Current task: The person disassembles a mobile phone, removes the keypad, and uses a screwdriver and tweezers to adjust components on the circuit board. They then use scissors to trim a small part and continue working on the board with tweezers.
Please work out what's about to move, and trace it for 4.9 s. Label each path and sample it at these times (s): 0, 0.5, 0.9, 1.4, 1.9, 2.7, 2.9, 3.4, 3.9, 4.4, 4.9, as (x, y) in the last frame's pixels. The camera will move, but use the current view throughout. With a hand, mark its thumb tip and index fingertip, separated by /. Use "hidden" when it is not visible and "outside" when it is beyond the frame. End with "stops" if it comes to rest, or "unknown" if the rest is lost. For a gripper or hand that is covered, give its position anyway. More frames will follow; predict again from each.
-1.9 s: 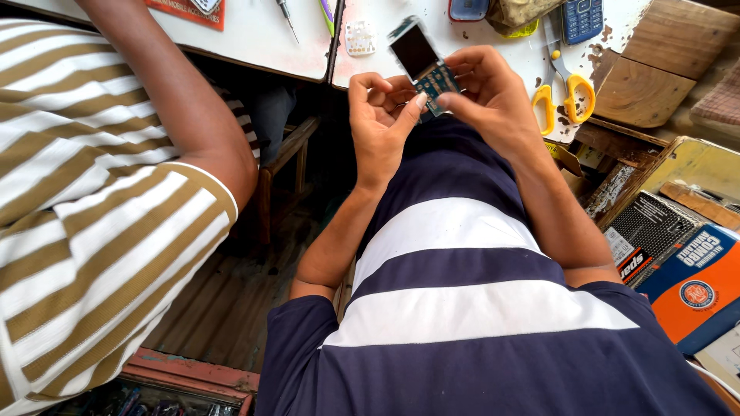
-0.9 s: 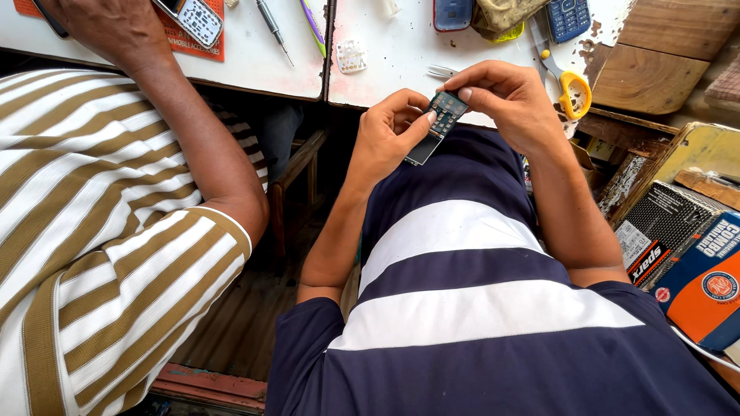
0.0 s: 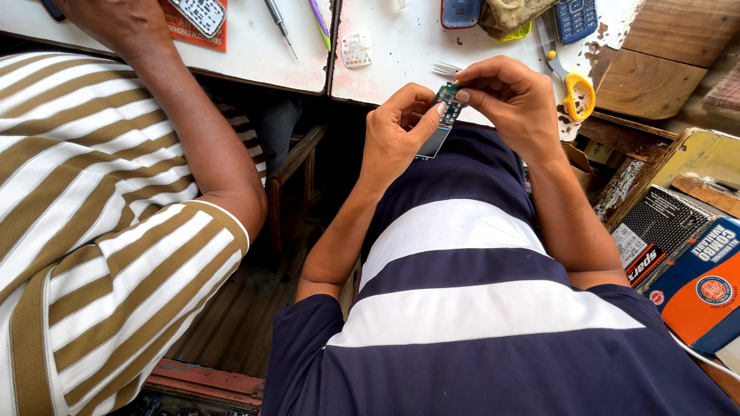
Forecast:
phone circuit board with screen: (442, 119) (440, 118) (441, 121) (444, 122) (455, 127) (443, 115) (426, 93) (434, 96) (429, 109) (416, 130) (419, 117)
yellow-handled scissors: (560, 73) (560, 73) (560, 73) (560, 73) (560, 73) (560, 73) (560, 73) (560, 73) (560, 73) (546, 75) (547, 83)
left hand: (442, 106)/(439, 106) (439, 105)/(436, 105) (437, 106)/(442, 98) (438, 106)/(445, 96) (446, 115)/(451, 99) (438, 100)/(444, 92) (420, 84)/(424, 74) (429, 87)/(431, 74) (429, 94)/(430, 91) (427, 92)/(427, 115) (426, 90)/(429, 97)
right hand: (461, 96)/(462, 77) (463, 85)/(467, 78) (469, 82)/(474, 66) (461, 105)/(472, 74) (449, 102)/(474, 76) (472, 87)/(479, 73) (485, 83)/(481, 73) (461, 80)/(459, 77) (458, 85)/(462, 72) (526, 108)/(544, 83) (542, 123)/(568, 87)

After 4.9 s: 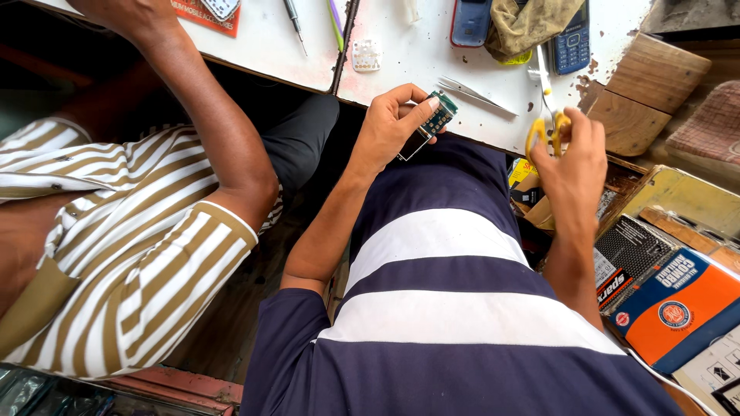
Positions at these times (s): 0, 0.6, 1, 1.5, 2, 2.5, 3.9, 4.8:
phone circuit board with screen: (427, 126) (428, 106) (435, 106) (440, 108) (441, 110) (442, 115) (449, 123) (444, 108)
yellow-handled scissors: (547, 107) (515, 167) (497, 154) (493, 139) (498, 132) (499, 129) (492, 125) (523, 108)
left hand: (436, 100)/(438, 108) (434, 81)/(439, 82) (438, 85)/(440, 82) (443, 97)/(445, 86) (445, 97)/(447, 88) (448, 95)/(449, 91) (449, 108)/(449, 100) (445, 99)/(450, 98)
right hand: (540, 144)/(567, 113) (512, 200)/(508, 164) (495, 192)/(505, 153) (500, 176)/(506, 137) (506, 171)/(514, 130) (512, 163)/(515, 126) (506, 161)/(510, 124) (533, 139)/(546, 111)

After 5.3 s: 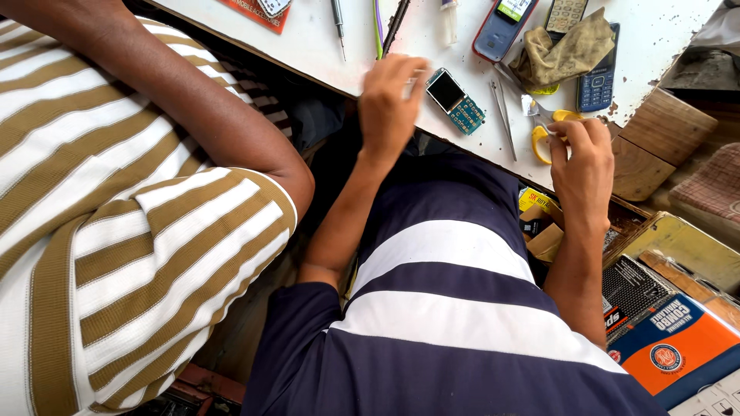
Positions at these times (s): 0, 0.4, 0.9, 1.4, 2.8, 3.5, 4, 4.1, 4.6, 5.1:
phone circuit board with screen: (454, 101) (454, 101) (454, 101) (454, 101) (454, 101) (454, 101) (454, 101) (454, 101) (455, 81) (454, 80)
yellow-handled scissors: (543, 118) (553, 101) stops
white keypad membrane: (400, 64) (398, 63) (405, 123) (424, 164) (404, 47) (395, 61) stops
left hand: (428, 77)/(427, 69) (387, 82)/(381, 78) (383, 116)/(388, 107) (401, 163)/(407, 155) (389, 47)/(397, 28) (386, 52)/(403, 41) (451, 106)/(449, 89) (469, 125)/(468, 103) (481, 110)/(475, 105) (487, 111)/(476, 98)
right hand: (547, 135)/(551, 129) (407, 77)/(406, 48) (410, 121)/(420, 105) (428, 159)/(428, 144) (521, 133)/(521, 131) (492, 132)/(489, 133) (491, 131)/(489, 131) (492, 131)/(489, 131) (499, 128)/(500, 126) (499, 124)/(501, 123)

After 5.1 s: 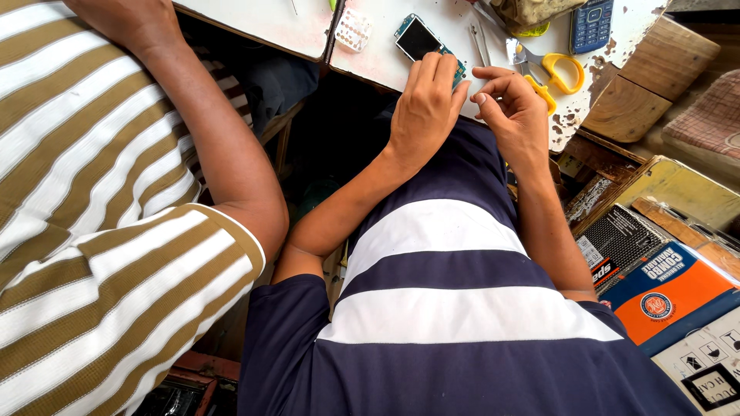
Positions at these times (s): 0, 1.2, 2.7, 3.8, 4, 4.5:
metal tweezers: (480, 45) (480, 45) (480, 45) (497, 50) (511, 111) (528, 166)
left hand: (465, 83)/(453, 69) (454, 74)/(446, 67) (456, 75)/(446, 71) (454, 75)/(445, 70) (450, 73)/(444, 68) (455, 71)/(450, 67)
right hand: (480, 97)/(481, 95) (462, 69)/(467, 62) (464, 67)/(470, 62) (502, 95)/(491, 75) (518, 120)/(512, 105) (495, 176)/(486, 171)

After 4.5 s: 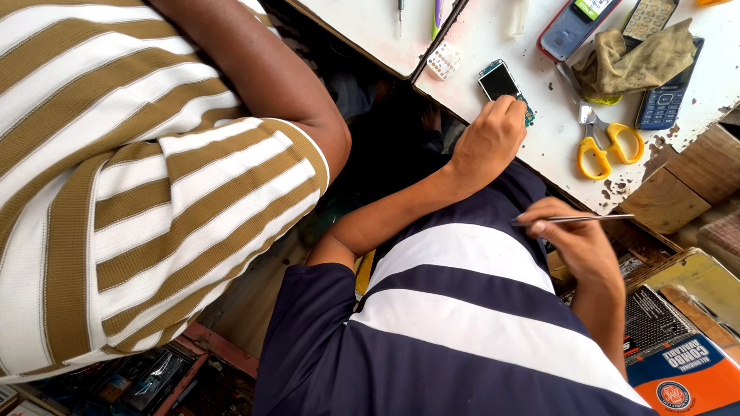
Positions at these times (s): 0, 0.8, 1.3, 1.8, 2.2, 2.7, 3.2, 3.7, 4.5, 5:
metal tweezers: (575, 218) (552, 158) (554, 156) (557, 155) (551, 165) (548, 162) (548, 161) (555, 156) (559, 159) (561, 163)
left hand: (520, 120)/(516, 115) (509, 126)/(503, 122) (509, 128)/(503, 124) (509, 127)/(503, 124) (509, 127)/(504, 122) (510, 127)/(505, 122) (510, 127)/(505, 122) (511, 128)/(505, 124) (517, 134)/(519, 123) (515, 132)/(517, 123)
right hand: (534, 224)/(527, 217) (527, 143)/(539, 137) (529, 142)/(541, 137) (531, 142)/(543, 137) (527, 146)/(536, 142) (524, 147)/(534, 141) (523, 147)/(536, 138) (526, 145)/(536, 139) (532, 148)/(540, 142) (537, 151)/(546, 146)

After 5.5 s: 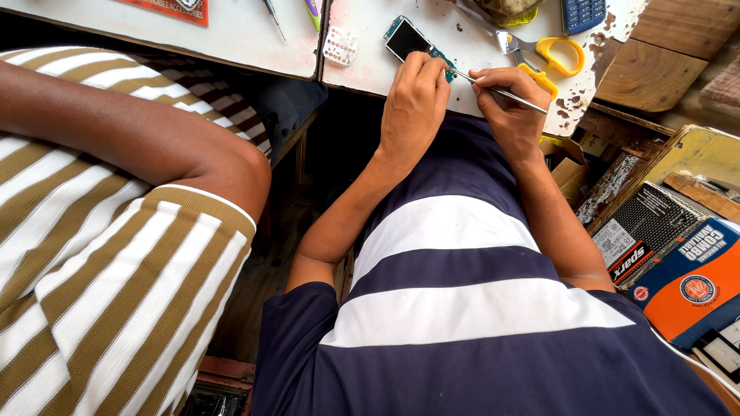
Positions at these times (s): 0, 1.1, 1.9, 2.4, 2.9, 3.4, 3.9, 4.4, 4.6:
phone circuit board with screen: (419, 47) (419, 48) (418, 51) (417, 51) (418, 50) (419, 50) (418, 48) (429, 58) (429, 58)
metal tweezers: (501, 91) (504, 90) (502, 90) (503, 90) (502, 88) (503, 88) (511, 86) (480, 52) (474, 36)
left hand: (444, 74)/(441, 68) (449, 82)/(448, 67) (445, 77)/(443, 66) (445, 77)/(443, 65) (445, 77)/(443, 67) (446, 77)/(444, 65) (442, 90)/(452, 62) (423, 82)/(440, 42) (423, 82)/(437, 45)
right hand: (475, 87)/(481, 82) (477, 86)/(483, 80) (476, 86)/(481, 80) (476, 85)/(481, 79) (476, 84)/(481, 78) (478, 84)/(483, 78) (486, 78)/(494, 67) (474, 78)/(489, 52) (464, 84)/(475, 51)

